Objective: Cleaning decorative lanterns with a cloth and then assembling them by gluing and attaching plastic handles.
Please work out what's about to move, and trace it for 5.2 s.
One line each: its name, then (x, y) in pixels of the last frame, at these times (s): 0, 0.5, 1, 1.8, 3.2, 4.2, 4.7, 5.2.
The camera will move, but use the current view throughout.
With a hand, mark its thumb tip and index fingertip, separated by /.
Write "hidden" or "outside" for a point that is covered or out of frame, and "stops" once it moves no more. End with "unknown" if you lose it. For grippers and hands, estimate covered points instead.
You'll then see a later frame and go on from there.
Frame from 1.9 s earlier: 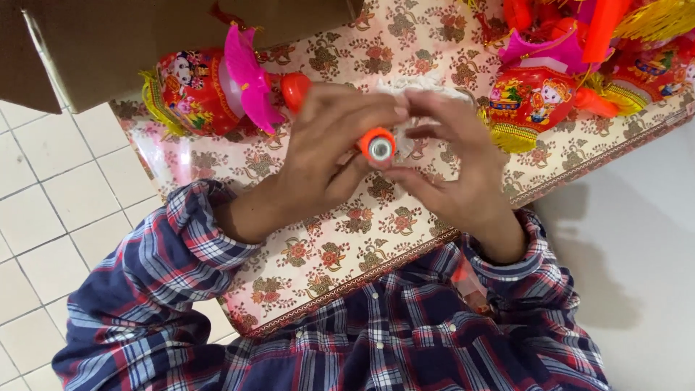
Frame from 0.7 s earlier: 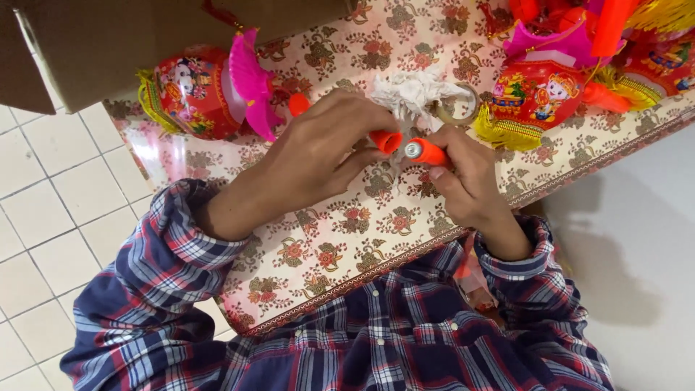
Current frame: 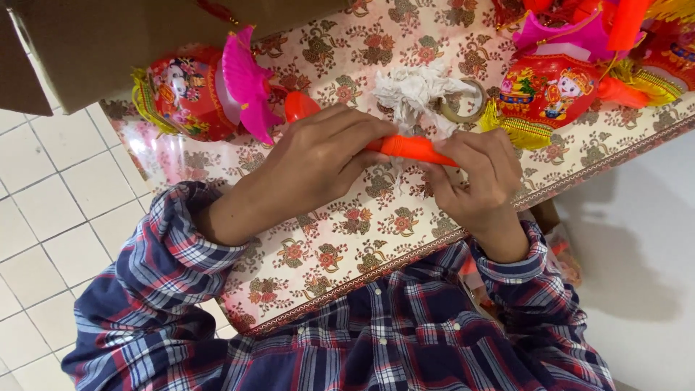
red lantern with pink top: (203, 92) (203, 92) (203, 92) (203, 92) (203, 92) (203, 92) (203, 92) (222, 101)
orange plastic handle: (426, 151) (433, 165) (434, 168) (426, 168) (439, 162) (422, 162) (421, 180) (422, 168)
left hand: (387, 152)/(393, 130) (393, 160)/(397, 138) (397, 161)/(400, 143) (396, 167)/(406, 146) (389, 154)/(397, 133) (392, 157)/(395, 140) (385, 170)/(404, 164) (229, 138)/(213, 52)
right hand: (423, 161)/(439, 141) (413, 177)/(435, 145) (408, 176)/(431, 147) (432, 169)/(425, 144) (419, 168)/(433, 144) (401, 172)/(419, 142) (432, 167)/(428, 192) (406, 180)/(418, 156)

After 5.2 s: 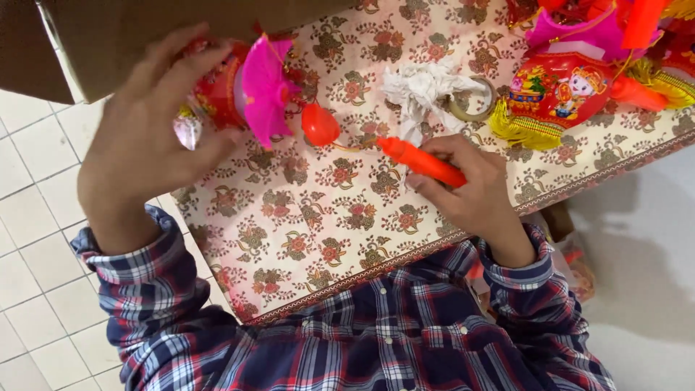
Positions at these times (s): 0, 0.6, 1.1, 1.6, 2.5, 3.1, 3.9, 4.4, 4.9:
red lantern with pink top: (233, 92) (354, 116) (353, 123) (351, 121) (354, 122) (266, 80) (246, 81) stops
orange plastic handle: (429, 165) (477, 134) (482, 139) (483, 142) (482, 146) (458, 137) (439, 111) (431, 156) (409, 160)
left hand: (239, 128)/(227, 44) (312, 110)/(332, 77) (318, 112)/(344, 89) (317, 114)/(344, 96) (318, 117)/(344, 98) (299, 119)/(247, 34) (263, 85)/(243, 31) (412, 162)/(401, 139) (399, 167)/(384, 149)
right hand: (413, 176)/(425, 154) (478, 152)/(465, 126) (479, 162)/(470, 140) (478, 164)/(472, 141) (472, 165)/(466, 142) (446, 147)/(448, 114) (436, 120)/(440, 93) (434, 148)/(423, 141) (414, 171)/(412, 151)

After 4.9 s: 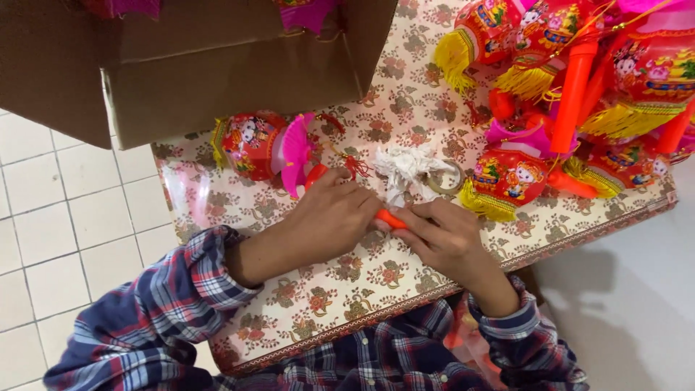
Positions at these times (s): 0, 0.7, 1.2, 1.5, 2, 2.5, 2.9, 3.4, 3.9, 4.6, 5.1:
orange plastic handle: (393, 220) (410, 221) (406, 222) (403, 220) (406, 218) (411, 220) (418, 214) (429, 223) (402, 231) (401, 212) (386, 205)
blue AA battery: hidden hidden hidden hidden hidden hidden (396, 207) (426, 216) (426, 250) (437, 204) (443, 178)
left hand: (384, 226)/(373, 210) (391, 226)/(384, 206) (387, 224)/(377, 207) (395, 227)/(387, 205) (398, 223)/(390, 203) (399, 228)/(389, 203) (389, 215)/(375, 199) (387, 234)/(396, 205) (389, 222)/(397, 208) (371, 201)/(402, 179) (387, 208)/(407, 191)
right hand: (397, 230)/(396, 213) (394, 229)/(405, 211) (389, 229)/(397, 208) (407, 224)/(400, 209) (409, 225)/(404, 202) (400, 228)/(408, 209) (409, 212)/(419, 201) (419, 233)/(433, 206) (443, 262)/(451, 247) (438, 204)/(441, 181) (412, 222)/(401, 204)

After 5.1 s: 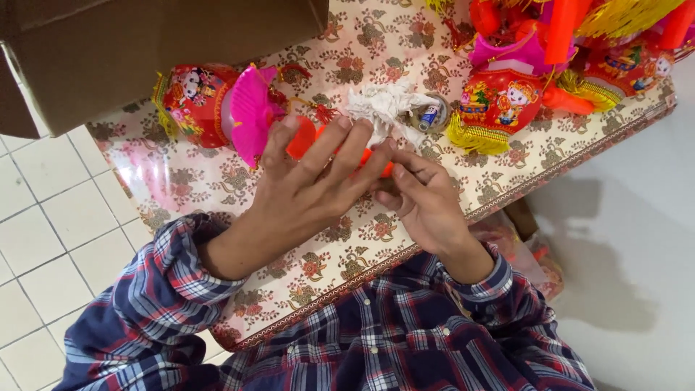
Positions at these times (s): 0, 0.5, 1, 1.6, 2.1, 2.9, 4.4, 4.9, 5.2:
orange plastic handle: (364, 157) (367, 143) (367, 143) (447, 162) (414, 183) (373, 162) (406, 153) (409, 150) (406, 146)
blue AA battery: hidden (459, 133) (430, 129) (430, 121) stops
left hand: (365, 161)/(385, 138) (361, 158)/(354, 135) (366, 164)/(363, 123) (335, 210)/(388, 162) (373, 192)/(379, 163) (359, 162)/(358, 145) (356, 157)/(350, 134) (349, 160)/(344, 139) (351, 159)/(342, 132)
right hand: (396, 172)/(383, 154) (453, 143)/(465, 126) (419, 141)/(432, 112) (455, 173)/(438, 144) (402, 190)/(408, 169) (371, 171)/(373, 148) (394, 168)/(407, 134) (430, 133)/(434, 115) (461, 130)/(472, 109)

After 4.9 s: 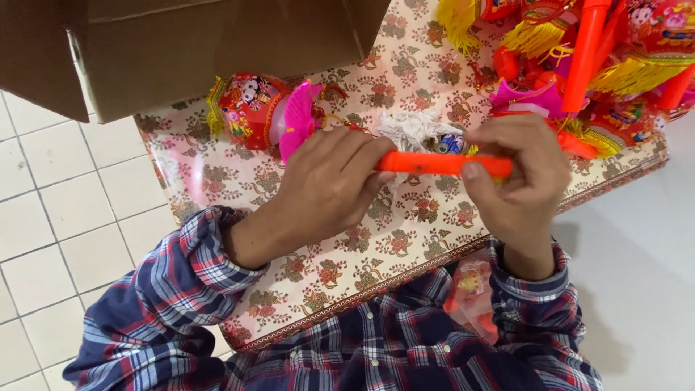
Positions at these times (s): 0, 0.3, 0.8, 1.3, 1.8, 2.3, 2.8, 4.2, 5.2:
red lantern with pink top: (262, 112) (262, 112) (262, 112) (262, 112) (262, 112) (273, 114) (295, 93) (344, 95) (345, 93)
orange plastic handle: (447, 165) (445, 161) (448, 166) (444, 176) (420, 197) (406, 205) (446, 127) hidden hidden
white cloth: (407, 129) (407, 129) (407, 129) (407, 129) (407, 129) (407, 129) (407, 129) (374, 195) (359, 131)
left hand: (392, 169)/(388, 150) (392, 168)/(389, 143) (393, 171)/(392, 146) (400, 175)/(397, 156) (383, 181)/(400, 175) (241, 166)/(283, 69) (298, 106)/(300, 66) (355, 120)/(315, 53) (319, 91)/(332, 87)
right hand: (468, 152)/(472, 137) (498, 151)/(506, 136) (506, 159)/(492, 165) (489, 166)/(466, 173) (435, 197)/(414, 190) (412, 215)/(410, 198) (451, 146)/(465, 131) (390, 182)/(362, 160) (380, 144)/(371, 136)

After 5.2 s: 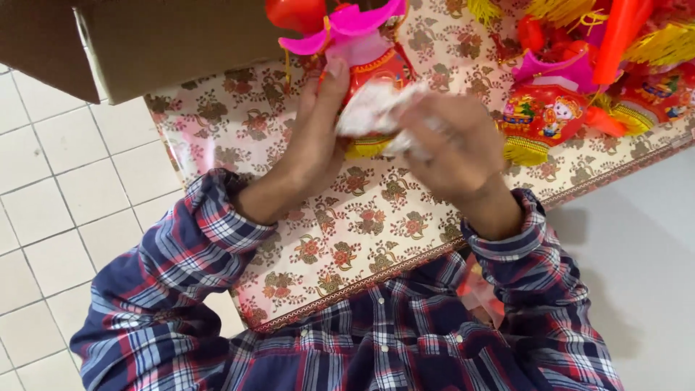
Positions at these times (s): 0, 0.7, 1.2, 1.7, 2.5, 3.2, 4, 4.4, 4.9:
red lantern with pink top: (364, 71) (375, 97) (387, 106) (413, 114) (423, 93) (367, 111) (365, 118) (350, 84) (381, 71)
white cloth: (380, 111) (394, 120) (429, 101) (440, 126) (455, 161) (415, 118) (420, 144) (410, 117) (444, 96)
left hand: (339, 67)/(350, 65) (374, 100)/(363, 75) (367, 120)/(394, 100) (405, 180)/(382, 95) (394, 118)/(392, 119) (307, 86)/(327, 61) (307, 81)/(336, 79) (257, 57)/(267, 26) (396, 135)/(375, 53)
right hand: (403, 124)/(394, 115) (402, 133)/(413, 116) (430, 152)/(444, 79) (465, 151)/(453, 104) (497, 95)/(479, 67) (403, 177)/(431, 86) (392, 168)/(420, 101) (386, 137)/(399, 87) (460, 122)/(455, 64)

